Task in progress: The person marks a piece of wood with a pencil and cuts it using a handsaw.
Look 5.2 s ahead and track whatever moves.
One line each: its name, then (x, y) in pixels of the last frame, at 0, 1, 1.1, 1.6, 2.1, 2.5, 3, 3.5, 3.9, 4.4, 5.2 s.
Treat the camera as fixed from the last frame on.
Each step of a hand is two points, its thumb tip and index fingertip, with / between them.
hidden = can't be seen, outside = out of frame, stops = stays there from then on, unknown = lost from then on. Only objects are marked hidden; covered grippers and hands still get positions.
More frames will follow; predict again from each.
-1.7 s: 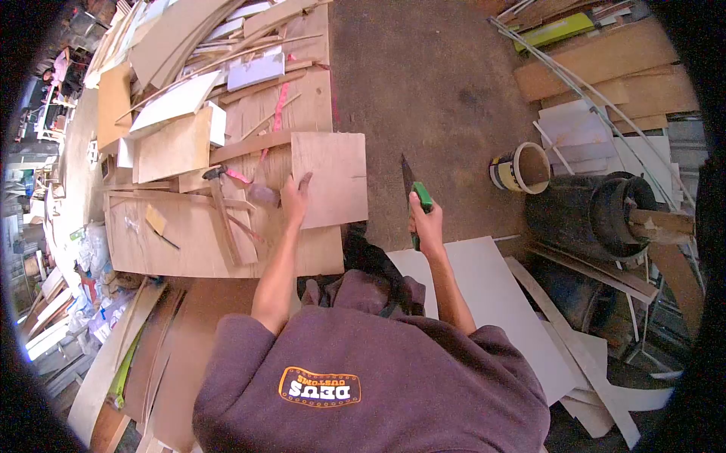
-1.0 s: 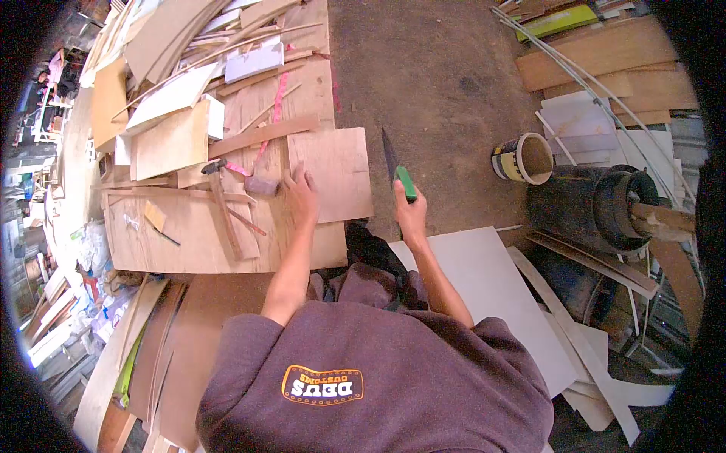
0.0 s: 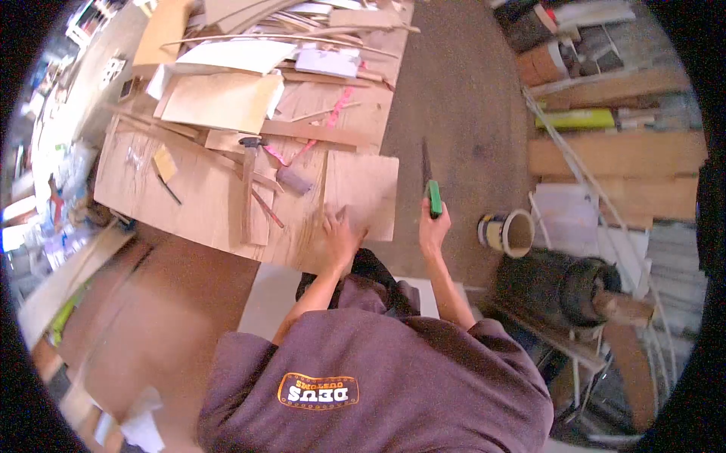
handsaw with green handle: (432, 187) (369, 216) (358, 240) (309, 296) (303, 303) (311, 307) (318, 306) (323, 309) stops
square plywood piece: (360, 196) (344, 223) (341, 238) (344, 253) (328, 241) stops
left hand: (361, 225)/(347, 205) (340, 257)/(339, 265) (335, 273)/(332, 282) (340, 287)/(337, 278) (331, 276)/(335, 276) (323, 285)/(326, 285) stops
right hand: (426, 198)/(427, 204) (395, 222)/(399, 214) (386, 238)/(391, 229) (326, 283)/(328, 270) (310, 291)/(311, 278) (318, 299)/(317, 285) (323, 297)/(324, 286) (330, 299)/(332, 289) (334, 292)/(333, 278) stops

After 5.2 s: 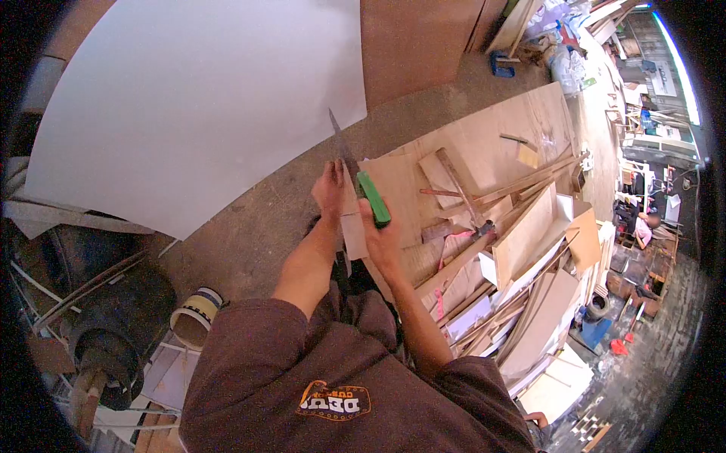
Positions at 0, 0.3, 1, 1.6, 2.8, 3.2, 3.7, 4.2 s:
handsaw with green handle: (358, 177) (358, 177) (355, 177) (357, 180) (362, 190) (361, 191) (358, 188) (354, 172)
right hand: (364, 200)/(368, 211) (365, 201)/(370, 213) (363, 200)/(371, 193) (361, 203)/(367, 187) (366, 215)/(373, 200) (367, 216)/(373, 201) (362, 213)/(367, 197) (360, 194)/(366, 184)

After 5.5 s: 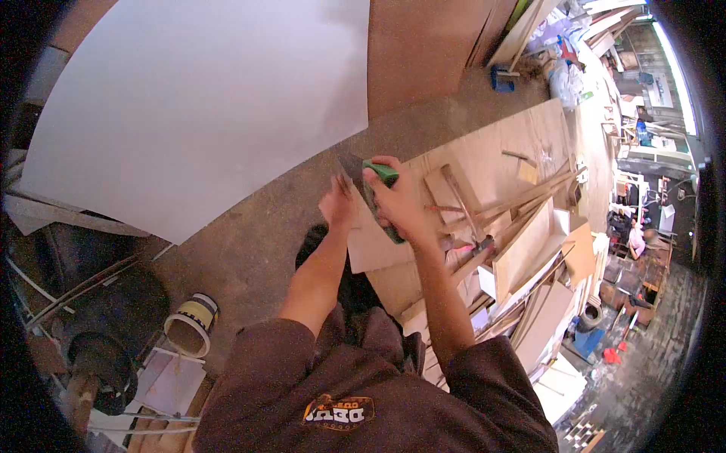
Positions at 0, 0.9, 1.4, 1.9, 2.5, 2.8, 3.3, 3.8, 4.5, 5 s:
handsaw with green handle: (370, 187) (370, 187) (389, 205) (357, 168) (363, 174) (358, 161) (371, 180) (362, 170) (363, 171) (356, 166)
right hand: (369, 171)/(373, 162) (366, 172)/(375, 166) (396, 204)/(398, 193) (349, 147)/(353, 148) (352, 149)/(357, 148) (351, 143)/(357, 140) (369, 165)/(377, 155) (356, 150)/(360, 145) (360, 149)/(365, 144) (351, 148)/(353, 148)

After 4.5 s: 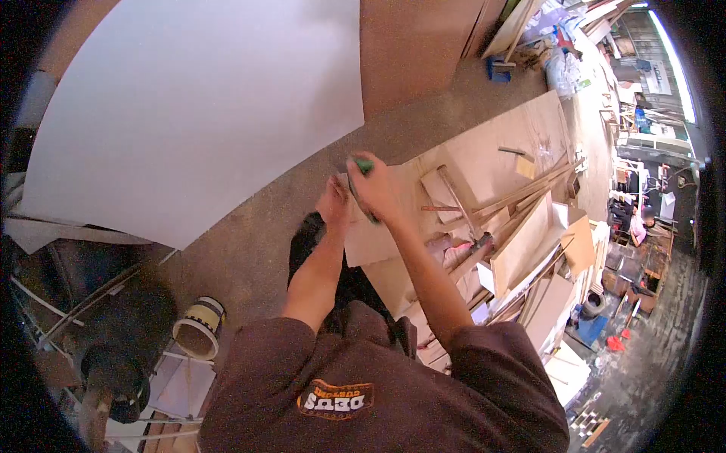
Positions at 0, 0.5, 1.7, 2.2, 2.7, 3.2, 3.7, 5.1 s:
handsaw with green handle: (357, 179) (351, 175) (385, 230) (377, 204) (349, 175) (352, 164) (370, 197) (352, 174)
square plywood piece: (375, 217) (376, 217) (377, 215) (375, 217) (379, 213) (377, 204) stops
right hand: (353, 158)/(359, 152) (345, 157)/(347, 156) (392, 224)/(395, 209) (384, 190)/(386, 177) (341, 152)/(346, 152) (346, 146)/(348, 144) (374, 192)/(375, 180) (348, 180)/(354, 170)

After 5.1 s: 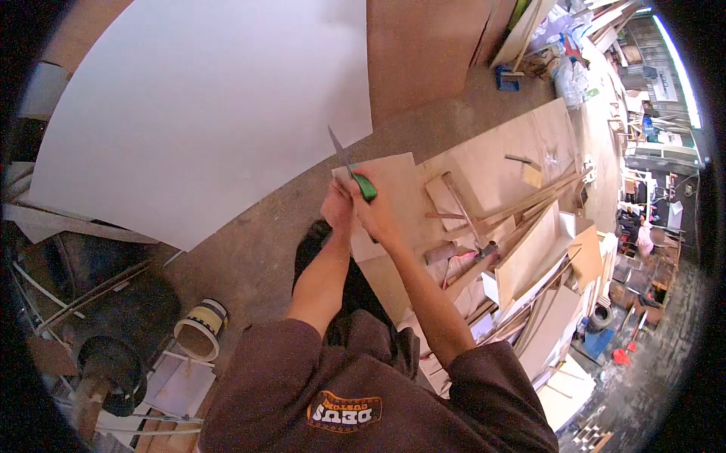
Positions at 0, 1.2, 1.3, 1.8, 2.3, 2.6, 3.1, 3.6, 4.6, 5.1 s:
handsaw with green handle: (355, 178) (355, 177) (353, 180) (373, 218) (354, 180) (351, 180) (380, 225) (353, 178) (385, 227) (345, 177)
right hand: (351, 183)/(357, 174) (348, 158)/(352, 156) (349, 163)/(352, 158) (378, 231)/(382, 213) (348, 169)/(354, 159) (340, 164)/(345, 161) (389, 239)/(390, 219) (344, 166)/(348, 158) (392, 236)/(391, 219) (330, 161)/(339, 147)

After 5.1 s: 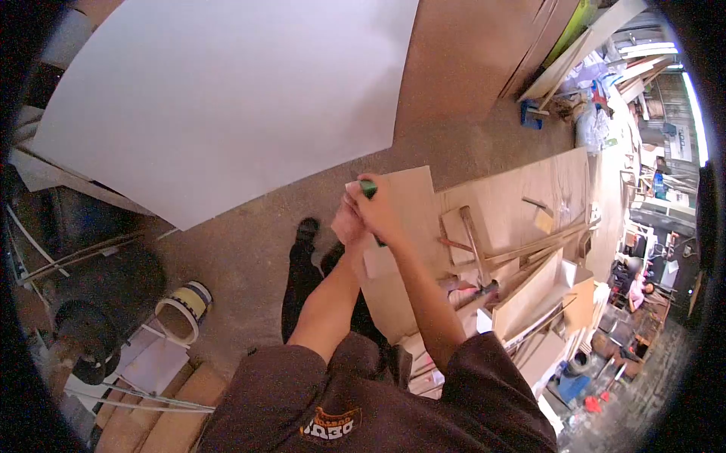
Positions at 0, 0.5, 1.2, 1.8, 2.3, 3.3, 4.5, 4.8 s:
handsaw with green handle: (365, 196) (369, 195) (377, 191) (412, 244) (373, 199) (374, 202) (379, 208) (376, 223)
right hand: (353, 176)/(364, 162) (366, 177)/(370, 175) (378, 210)/(381, 198) (417, 251)/(420, 235) (372, 195)/(376, 187) (370, 196)/(372, 191) (373, 202)/(376, 195) (374, 249)/(376, 232)

